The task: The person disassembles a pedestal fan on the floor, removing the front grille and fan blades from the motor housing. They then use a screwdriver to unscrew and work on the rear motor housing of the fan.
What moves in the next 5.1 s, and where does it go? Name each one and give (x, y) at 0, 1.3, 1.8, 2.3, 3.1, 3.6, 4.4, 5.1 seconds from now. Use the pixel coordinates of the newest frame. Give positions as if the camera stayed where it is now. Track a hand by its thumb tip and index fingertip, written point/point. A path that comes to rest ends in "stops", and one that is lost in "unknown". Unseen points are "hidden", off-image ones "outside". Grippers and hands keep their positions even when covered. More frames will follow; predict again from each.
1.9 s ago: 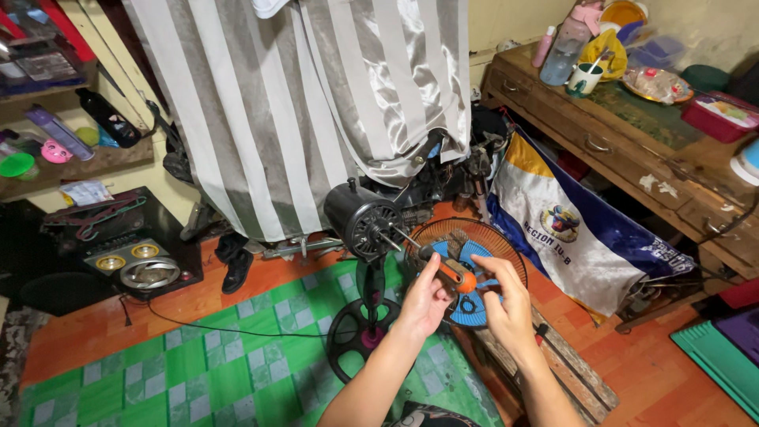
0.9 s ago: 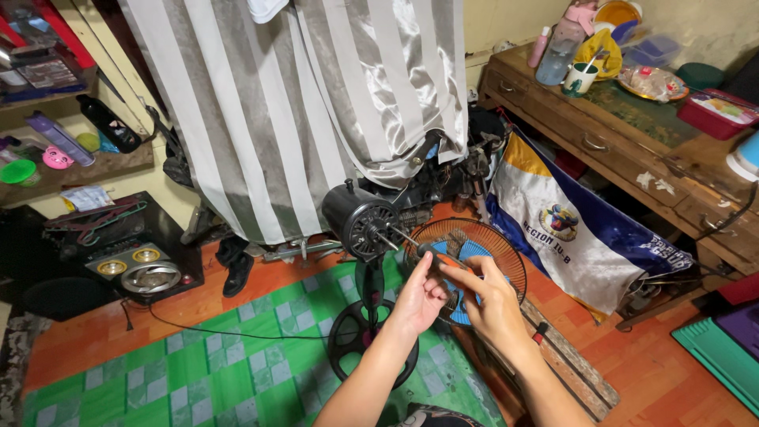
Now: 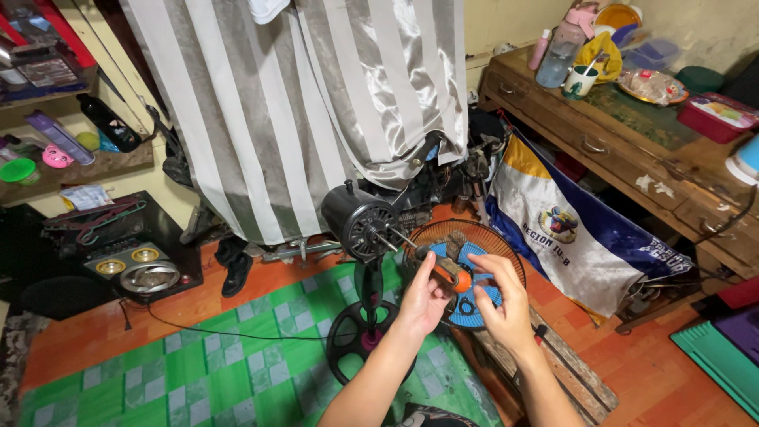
right hand: (474, 288)/(470, 258) (466, 296)/(439, 274) (471, 289)/(468, 256) (451, 294)/(457, 261) (471, 301)/(444, 276) (480, 284)/(473, 266) (459, 299)/(446, 270) (465, 303)/(454, 268)

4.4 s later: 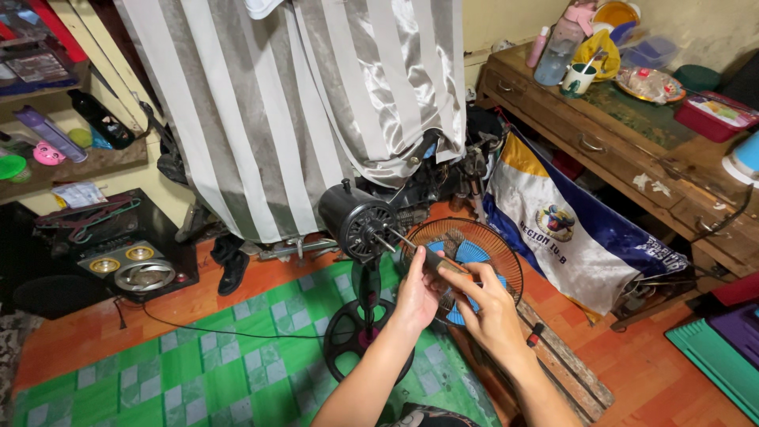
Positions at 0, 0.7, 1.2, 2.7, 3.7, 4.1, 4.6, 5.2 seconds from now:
left hand: (419, 245)/(441, 251) (427, 250)/(435, 260) (426, 251)/(440, 258) (426, 247)/(443, 252) (380, 221)/(390, 210) (378, 218)/(390, 213) (379, 219)/(390, 212) (383, 214)/(394, 215)
right hand: (458, 299)/(445, 270) (464, 303)/(453, 268) (451, 293)/(460, 266) (450, 295)/(462, 266) (458, 294)/(463, 266) (456, 302)/(458, 278) (467, 306)/(453, 292) (461, 314)/(450, 302)

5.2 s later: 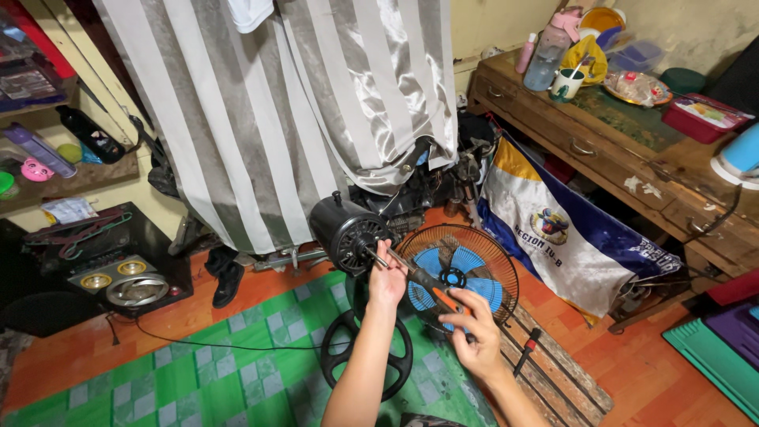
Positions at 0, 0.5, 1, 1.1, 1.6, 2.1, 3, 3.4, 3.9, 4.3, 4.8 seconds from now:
screwdriver with orange and black handle: (425, 280) (427, 281) (430, 280) (432, 280) (434, 276) (451, 276) (448, 280) (448, 290) (443, 298) (433, 312) (413, 301)
left hand: (376, 228)/(388, 228) (375, 227)/(385, 220) (371, 228)/(381, 222) (372, 227)/(382, 223) (370, 230)/(383, 231) (371, 233)/(389, 234) (380, 256)/(399, 260) (374, 260)/(388, 268) (369, 257)/(384, 262) (352, 257)/(375, 260) (351, 253)/(362, 253)
right hand: (457, 327)/(445, 316) (450, 311)/(453, 295) (457, 312)/(452, 293) (457, 312)/(455, 296) (472, 295)/(469, 286) (487, 297)/(485, 287) (486, 298)/(483, 290) (491, 308)/(487, 299) (487, 316)/(481, 306) (481, 335)/(477, 325) (444, 334)/(445, 321)

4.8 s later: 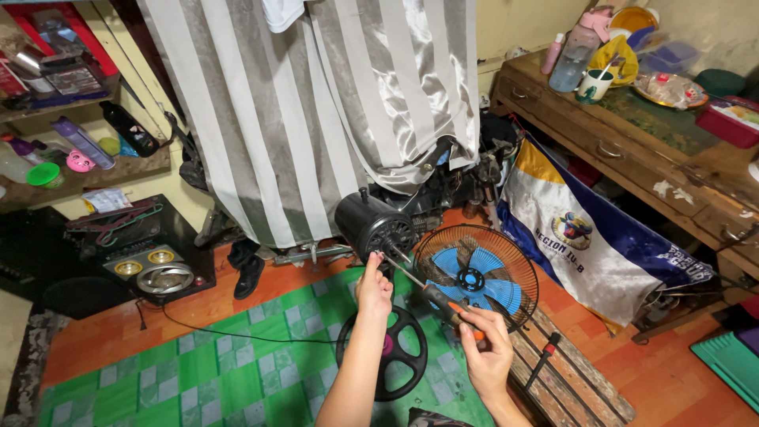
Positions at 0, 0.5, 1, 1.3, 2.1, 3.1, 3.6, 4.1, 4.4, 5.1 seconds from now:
screwdriver with orange and black handle: (433, 294) (429, 291) (427, 290) (425, 288) (417, 291) (417, 282) (416, 285) (410, 293) (412, 292) (415, 284)
right hand: (463, 327)/(464, 315) (457, 320)/(456, 307) (455, 319)/(456, 306) (449, 318)/(450, 303) (446, 331)/(430, 306) (441, 317)/(443, 290) (445, 327)/(429, 314) (441, 331)/(433, 301) (423, 338)/(441, 299) (439, 329)/(429, 312)

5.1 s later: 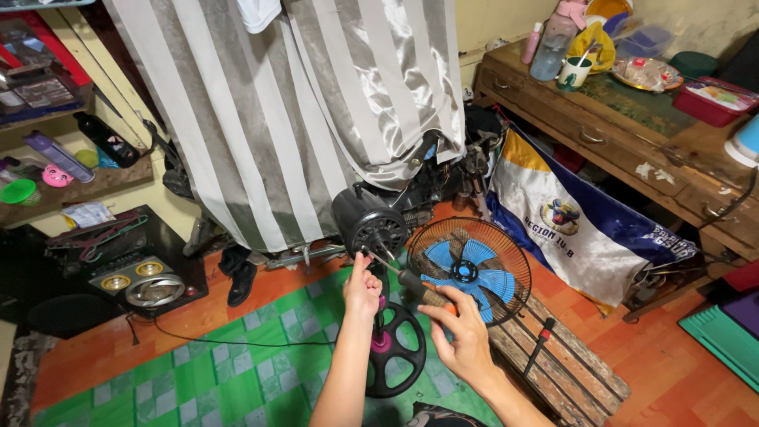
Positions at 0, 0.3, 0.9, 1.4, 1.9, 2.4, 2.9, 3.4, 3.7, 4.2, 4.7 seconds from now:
screwdriver with orange and black handle: (409, 280) (402, 282) (404, 287) (398, 290) (393, 292) (396, 292) (391, 289) (394, 292) (395, 292) (396, 289) (397, 285)
left hand: (357, 245)/(373, 248) (377, 267)/(385, 286) (388, 278)/(409, 281) (388, 299)/(414, 298) (388, 302)/(416, 307) (396, 301)/(419, 307) (388, 301)/(412, 301) (389, 304)/(416, 304) (394, 303)/(413, 306) (397, 300)/(422, 300) (386, 299)/(398, 309)
right hand: (435, 323)/(424, 307) (431, 330)/(413, 316) (414, 339)/(438, 296) (425, 335)/(409, 321) (419, 342)/(401, 335) (417, 333)/(431, 304) (419, 340)/(402, 316) (420, 342)/(406, 339) (437, 345)/(412, 332) (416, 336)/(429, 302) (428, 333)/(410, 310)

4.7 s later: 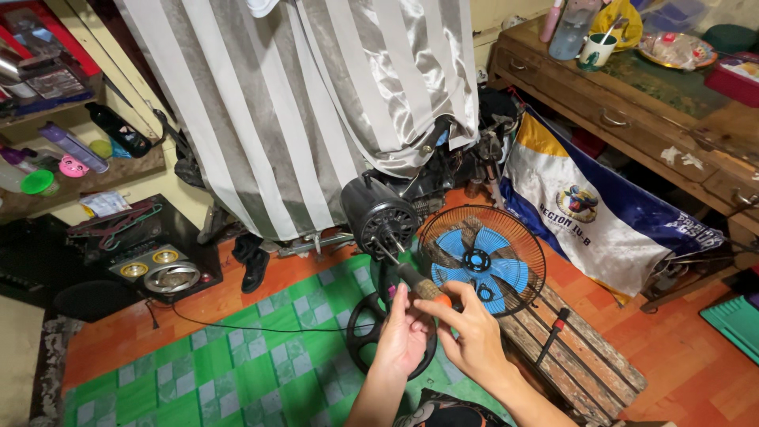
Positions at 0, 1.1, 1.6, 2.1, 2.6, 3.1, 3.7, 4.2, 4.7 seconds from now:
left hand: (398, 287)/(410, 297) (401, 283)/(423, 285) (381, 281)/(412, 280) (390, 283)/(415, 282) (396, 283)/(419, 283) (400, 280)/(424, 278) (386, 275)/(415, 274) (398, 270)/(419, 273) (395, 270)/(422, 268)
right hand: (441, 323)/(422, 300) (440, 316)/(443, 284) (418, 316)/(427, 283) (429, 320)/(413, 296) (425, 330)/(430, 283) (423, 313)/(431, 280) (431, 319)/(412, 296) (424, 327)/(438, 277) (422, 312)/(429, 280)

